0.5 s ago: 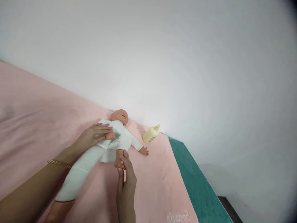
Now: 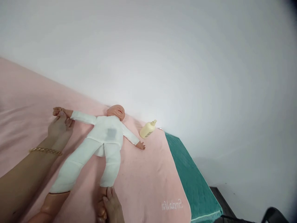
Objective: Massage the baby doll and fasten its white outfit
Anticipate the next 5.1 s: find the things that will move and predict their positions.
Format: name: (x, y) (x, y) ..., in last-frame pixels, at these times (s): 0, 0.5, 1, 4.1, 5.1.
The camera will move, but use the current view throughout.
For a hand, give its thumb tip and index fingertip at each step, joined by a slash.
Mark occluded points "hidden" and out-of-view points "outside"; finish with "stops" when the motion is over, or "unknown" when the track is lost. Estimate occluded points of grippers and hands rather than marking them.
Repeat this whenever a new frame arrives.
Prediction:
left hand: (64, 114)/(64, 110) (89, 112)/(88, 108) (104, 125)/(105, 121) (88, 112)/(87, 109) (76, 106)/(76, 107)
right hand: (112, 104)/(112, 106) (112, 150)/(117, 142) (122, 161)/(121, 151) (102, 198)/(108, 180) (108, 198)/(108, 174)

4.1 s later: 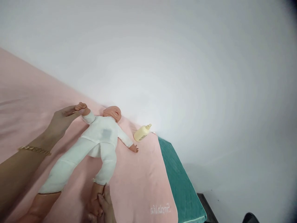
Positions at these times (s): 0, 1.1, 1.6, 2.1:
left hand: (87, 111)/(85, 108) (75, 104)/(74, 105) (68, 105)/(67, 104) unknown
right hand: (93, 199)/(100, 181) (100, 199)/(102, 175) unknown

